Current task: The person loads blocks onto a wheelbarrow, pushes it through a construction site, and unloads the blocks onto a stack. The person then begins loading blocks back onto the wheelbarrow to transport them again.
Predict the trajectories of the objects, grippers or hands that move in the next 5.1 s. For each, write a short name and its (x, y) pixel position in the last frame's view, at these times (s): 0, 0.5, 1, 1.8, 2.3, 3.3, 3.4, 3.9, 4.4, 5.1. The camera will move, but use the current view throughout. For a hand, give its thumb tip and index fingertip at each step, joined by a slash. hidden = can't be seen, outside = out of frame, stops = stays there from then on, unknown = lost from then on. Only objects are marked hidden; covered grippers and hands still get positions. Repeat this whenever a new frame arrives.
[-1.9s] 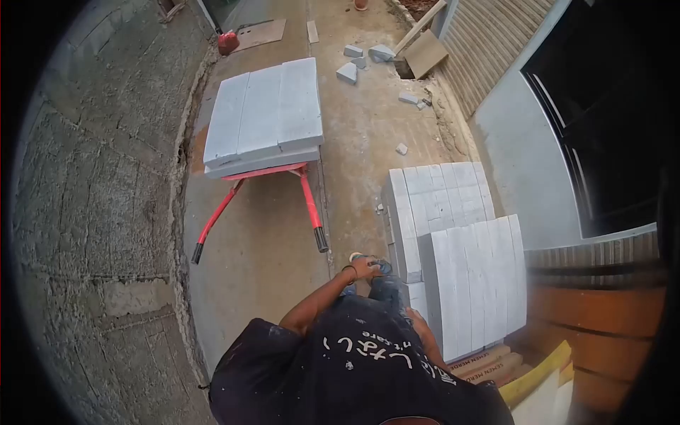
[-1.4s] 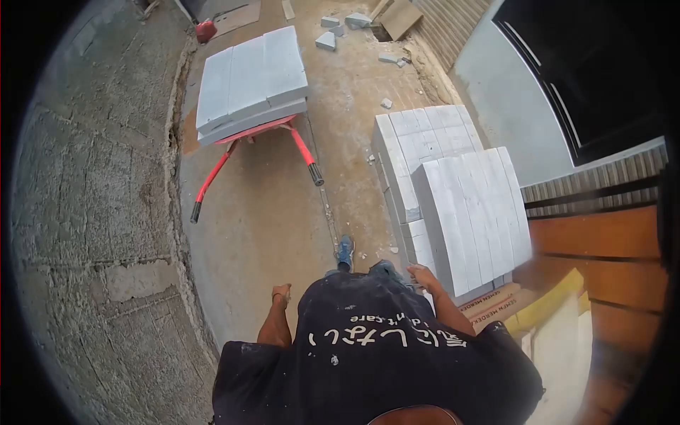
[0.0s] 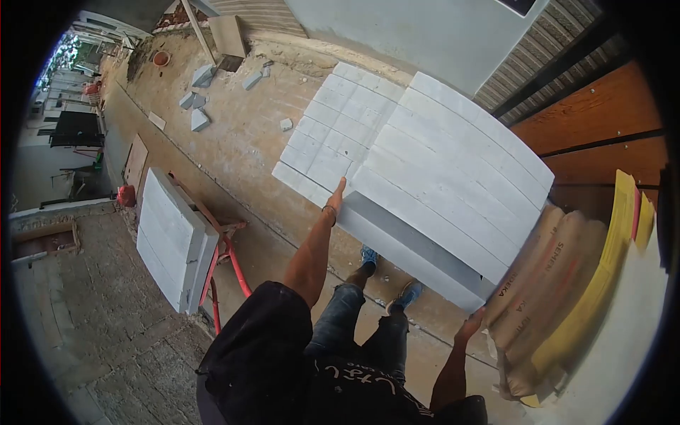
red wheelbarrow: (216, 253) (216, 253) (216, 253) (216, 253) (216, 253) (216, 253) (216, 253) (230, 268) (234, 267) (191, 240)
long white concrete block: (418, 240) (404, 263) (360, 324) (206, 353) (152, 284) (150, 242) (150, 242) (150, 242) (147, 243) (115, 208)
stack of white concrete blocks: (173, 239) (173, 239) (173, 239) (173, 239) (173, 239) (173, 239) (173, 239) (173, 239) (188, 248) (148, 217)
left hand: (343, 178)/(343, 189) (347, 212)/(346, 218) (275, 314)/(281, 316) (197, 376)/(206, 371) (147, 315)/(155, 311) (146, 288)/(153, 296) (145, 291)/(151, 299) (220, 355)/(225, 357) (236, 362)/(237, 366) (165, 323)/(165, 327)
right hand: (483, 310)/(479, 303) (471, 305)/(462, 302) (476, 335)/(469, 317) (213, 323)/(229, 309) (151, 238)/(161, 234) (156, 191)/(172, 182) (153, 194)/(170, 187) (236, 306)/(244, 286) (250, 312)/(256, 312) (170, 256)/(173, 256)

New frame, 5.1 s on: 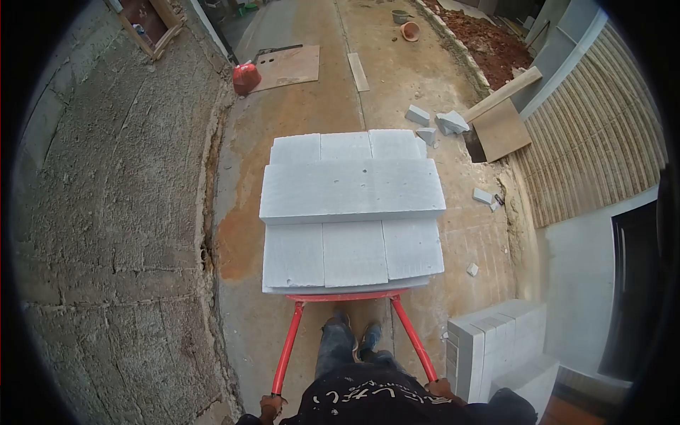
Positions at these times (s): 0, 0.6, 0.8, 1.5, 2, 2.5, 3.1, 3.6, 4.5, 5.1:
red wheelbarrow: (348, 295) (338, 157) (334, 122) (327, 43) (325, 10) outside outside outside outside outside
long white concrete block: (353, 189) (329, 61) (326, 40) outside outside outside outside outside outside outside
stack of white concrete blocks: (353, 239) (334, 95) (331, 67) (326, 9) outside outside outside outside outside outside
left hand: (285, 400)/(281, 403) (268, 231)/(261, 234) (270, 174)/(266, 178) (278, 44)/(274, 45) (294, 3)/(291, 3) outside outside outside outside outside
right hand: (427, 386)/(432, 389) (425, 204)/(430, 204) (409, 143)/(414, 143) (367, 27)/(370, 27) outside outside outside outside outside outside

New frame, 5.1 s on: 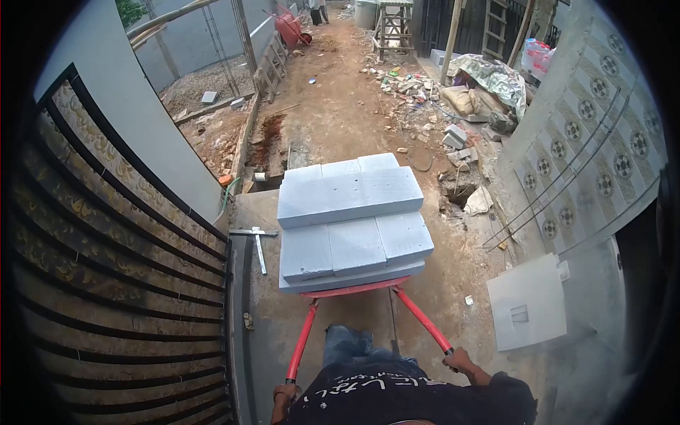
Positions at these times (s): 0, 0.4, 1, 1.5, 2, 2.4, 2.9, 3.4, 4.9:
red wheelbarrow: (354, 289) (337, 186) (338, 105) (340, 69) (343, 49) (344, 36) (343, 26) (342, 21) (341, 11)
long white concrete block: (350, 195) (339, 112) (344, 60) (345, 39) (345, 27) (344, 19) (344, 13) (343, 9) (342, 2)
stack of white concrete blocks: (354, 236) (340, 145) (343, 82) (344, 54) (345, 38) (345, 28) (345, 20) (343, 16) (342, 7)
left hand: (294, 393)/(290, 393) (278, 243)/(273, 245) (294, 114)/(291, 116) (303, 73)/(299, 76) (320, 48)/(318, 48) (326, 34)/(325, 34) (329, 22)/(328, 22) (330, 19)/(329, 19) (331, 7)/(330, 7)
right hand: (444, 364)/(449, 365) (409, 237)/(417, 240) (383, 120)/(390, 123) (369, 66)/(373, 68) (368, 46)/(370, 46) (364, 30)/(366, 30) (360, 20)/(361, 20) (357, 15)/(359, 16) (352, 6)/(354, 7)

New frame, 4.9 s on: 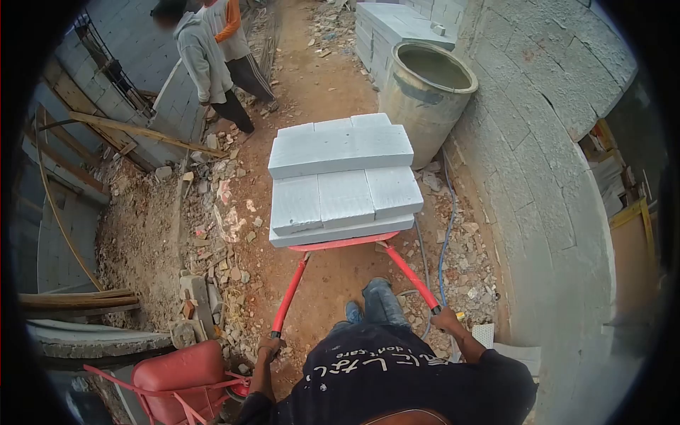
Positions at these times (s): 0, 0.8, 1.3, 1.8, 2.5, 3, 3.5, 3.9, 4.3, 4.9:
red wheelbarrow: (343, 242) (327, 122) (328, 96) (328, 82) (323, 87) stops
long white concrete block: (340, 149) (324, 53) (326, 39) (328, 28) (317, 34) (320, 44) stops
stack of white concrete blocks: (344, 190) (327, 87) (330, 68) (330, 57) (323, 61) (318, 60) stops
left hand: (284, 346)/(279, 347) (280, 156)/(275, 157) (291, 115)/(288, 116) (290, 87)/(285, 89) (282, 103)/(278, 106) (253, 99)/(251, 108) (219, 128)/(218, 133) (239, 87)/(237, 92) (250, 62)/(249, 65) (251, 58)/(250, 59)
right hand: (431, 320)/(437, 319) (386, 136)/(393, 138) (381, 105)/(387, 106) (376, 85)/(381, 86) (367, 87)/(372, 86) (284, 82)/(292, 87) (276, 97)/(282, 96) (284, 75)/(289, 76) (303, 39)/(310, 37) (305, 45)/(311, 44)

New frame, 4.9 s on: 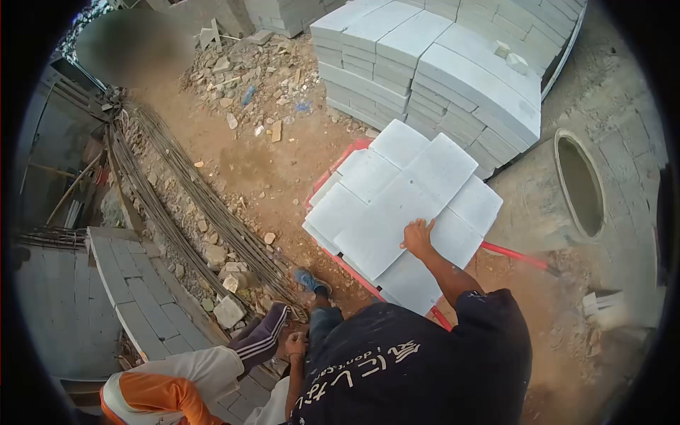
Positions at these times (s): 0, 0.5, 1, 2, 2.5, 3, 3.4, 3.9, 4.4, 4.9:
left hand: (302, 333)/(303, 335) (227, 242)/(228, 245) (232, 178)/(232, 178) (305, 57)/(305, 59) (343, 64)/(340, 68) (370, 55)/(366, 59) (372, 53)/(367, 57) (370, 52)/(364, 57) (352, 57)/(348, 62) (394, 78)/(392, 85)
right hand: (405, 246)/(413, 233) (402, 246)/(411, 223) (400, 242)/(413, 222) (436, 34)/(449, 42) (497, 47)/(505, 46) (530, 60)/(541, 56) (502, 45)/(506, 40) (511, 40)/(519, 41) (412, 69)/(420, 76) (351, 116)/(350, 129)

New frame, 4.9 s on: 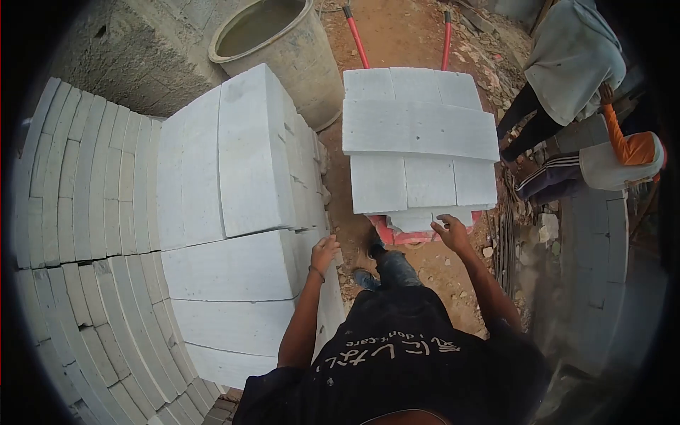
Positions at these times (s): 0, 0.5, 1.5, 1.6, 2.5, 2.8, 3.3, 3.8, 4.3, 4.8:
long white concrete block: (420, 131) (420, 131) (407, 146) (407, 145) (281, 93) (277, 93) (253, 84) (210, 92) (212, 86) (212, 86)
left hand: (332, 236)/(335, 237) (333, 142)/(336, 150) (331, 105)/(329, 123) (331, 108)/(329, 126) (186, 90)/(205, 100) (175, 103)/(181, 113) (178, 135)/(174, 140) (162, 125)/(158, 138) (157, 126)/(150, 134) (270, 47)/(269, 39)
right hand: (432, 224)/(439, 217) (490, 153)/(494, 161) (489, 179)/(483, 192) (494, 171)/(486, 183) (369, 58)/(373, 82) (364, 55)/(369, 72) (331, 43)/(332, 51) (256, 53)/(266, 58) (290, 52)/(291, 60) (395, 131)/(396, 137)

